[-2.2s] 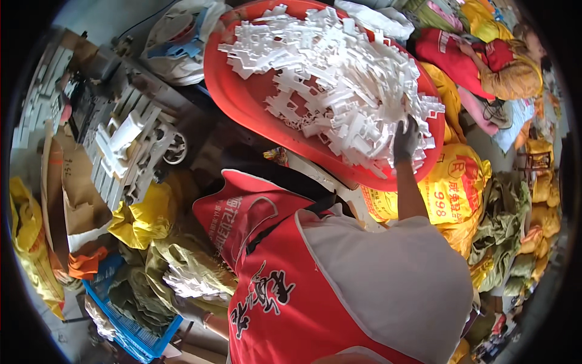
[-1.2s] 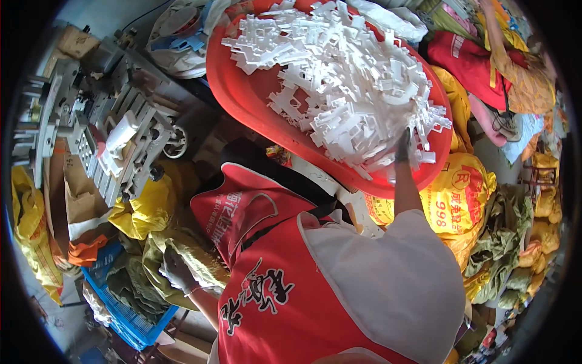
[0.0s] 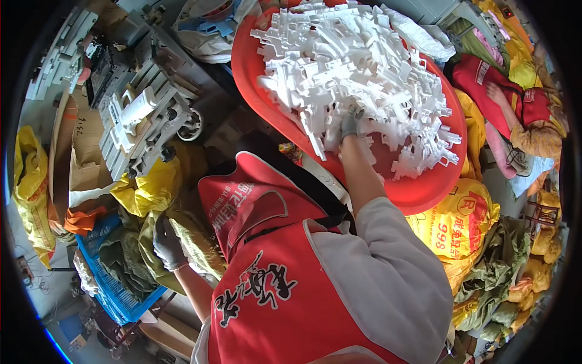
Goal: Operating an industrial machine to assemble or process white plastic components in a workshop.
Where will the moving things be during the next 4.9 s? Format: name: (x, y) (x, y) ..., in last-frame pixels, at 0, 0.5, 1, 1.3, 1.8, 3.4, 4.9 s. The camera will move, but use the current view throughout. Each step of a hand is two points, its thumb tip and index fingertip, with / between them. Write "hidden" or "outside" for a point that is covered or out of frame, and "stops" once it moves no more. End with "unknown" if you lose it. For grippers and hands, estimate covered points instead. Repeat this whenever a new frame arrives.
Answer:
white plastic toy gun shell: hidden hidden hidden (320, 78) (252, 51) (131, 113) (131, 113)
left hand: (164, 221)/(162, 215) (168, 239)/(166, 234) (154, 229)/(150, 223) (124, 184)/(115, 175) (126, 136)/(117, 124) (167, 250)/(164, 244) (135, 175)/(127, 165)
right hand: (357, 107)/(355, 108) (323, 133)/(328, 124) (330, 110)/(334, 105) (342, 80)/(330, 78) (277, 67)/(267, 55) (318, 140)/(318, 123) (267, 156)/(253, 142)

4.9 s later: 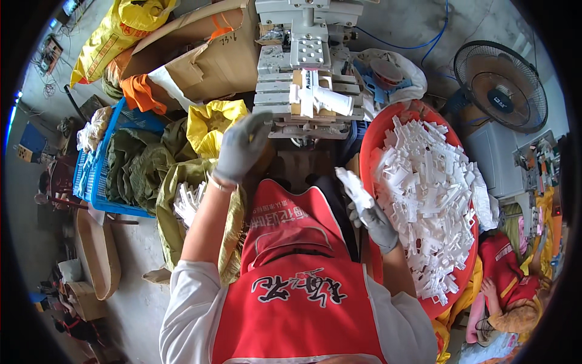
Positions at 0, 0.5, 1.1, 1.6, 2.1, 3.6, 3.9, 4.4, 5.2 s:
white plastic toy gun shell: (318, 96) (305, 75) (203, 169) hidden hidden hidden hidden hidden hidden
white plastic toy gun shell: (355, 189) (386, 112) (320, 92) (315, 93) (315, 93) (230, 141) (236, 160) hidden hidden
left hand: (271, 131)/(271, 117) (275, 95)/(276, 78) (192, 190)/(189, 182) (186, 211)/(184, 202) (209, 202)/(209, 195) (216, 161)/(208, 149) (218, 186)/(212, 176) (173, 233)/(169, 225) (215, 211)/(214, 205)
right hand: (363, 210)/(355, 193) (388, 142)/(391, 119) (355, 117)/(354, 95) (400, 181)/(396, 169) (410, 215)/(414, 204) (348, 107)/(342, 89) (347, 107)/(344, 86) (419, 198)/(421, 191) (398, 185)/(398, 178)

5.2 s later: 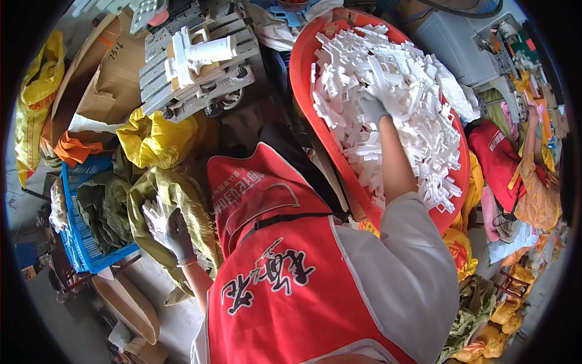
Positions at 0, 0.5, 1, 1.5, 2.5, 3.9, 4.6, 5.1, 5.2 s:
white plastic toy gun shell: (198, 54) (198, 54) (198, 54) (161, 91) hidden hidden hidden hidden hidden
white plastic toy gun shell: hidden hidden (361, 100) (242, 33) (196, 61) (196, 61) (163, 94) (150, 210) (153, 223)
white plastic toy gun shell: hidden hidden hidden hidden hidden (358, 123) (252, 32) (188, 57) (194, 56)
left hand: (179, 217)/(176, 211) (177, 186)/(174, 177) (171, 84)/(164, 67) (151, 122)/(141, 111) (161, 238)/(153, 231) (152, 113)/(146, 98) (153, 127)/(141, 116) (156, 234)/(148, 230) (160, 243)/(151, 240)
right hand: (351, 102)/(350, 95) (336, 132)/(333, 115) (366, 113)/(361, 110) (278, 54)/(270, 28) (344, 128)/(348, 127) (365, 134)/(361, 126) (289, 54)/(278, 30) (240, 45)/(222, 38) (281, 42)/(274, 37)

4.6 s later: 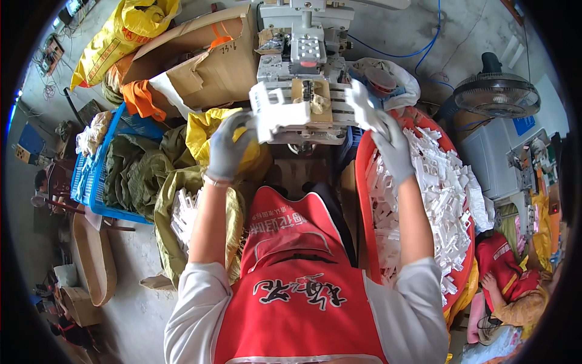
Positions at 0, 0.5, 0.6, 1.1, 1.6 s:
white plastic toy gun shell: (276, 113) (192, 195) (188, 208) hidden hidden
white plastic toy gun shell: (363, 107) (312, 98) (317, 101) stops
left hand: (252, 132)/(248, 117) (186, 217)/(180, 210) (183, 227)/(176, 220) (187, 225)/(185, 218) (206, 209)/(206, 203)
right hand: (377, 135)/(377, 114) (350, 112)/(339, 99) (376, 124)/(372, 117) (410, 224)/(413, 218) (396, 228)/(398, 220)

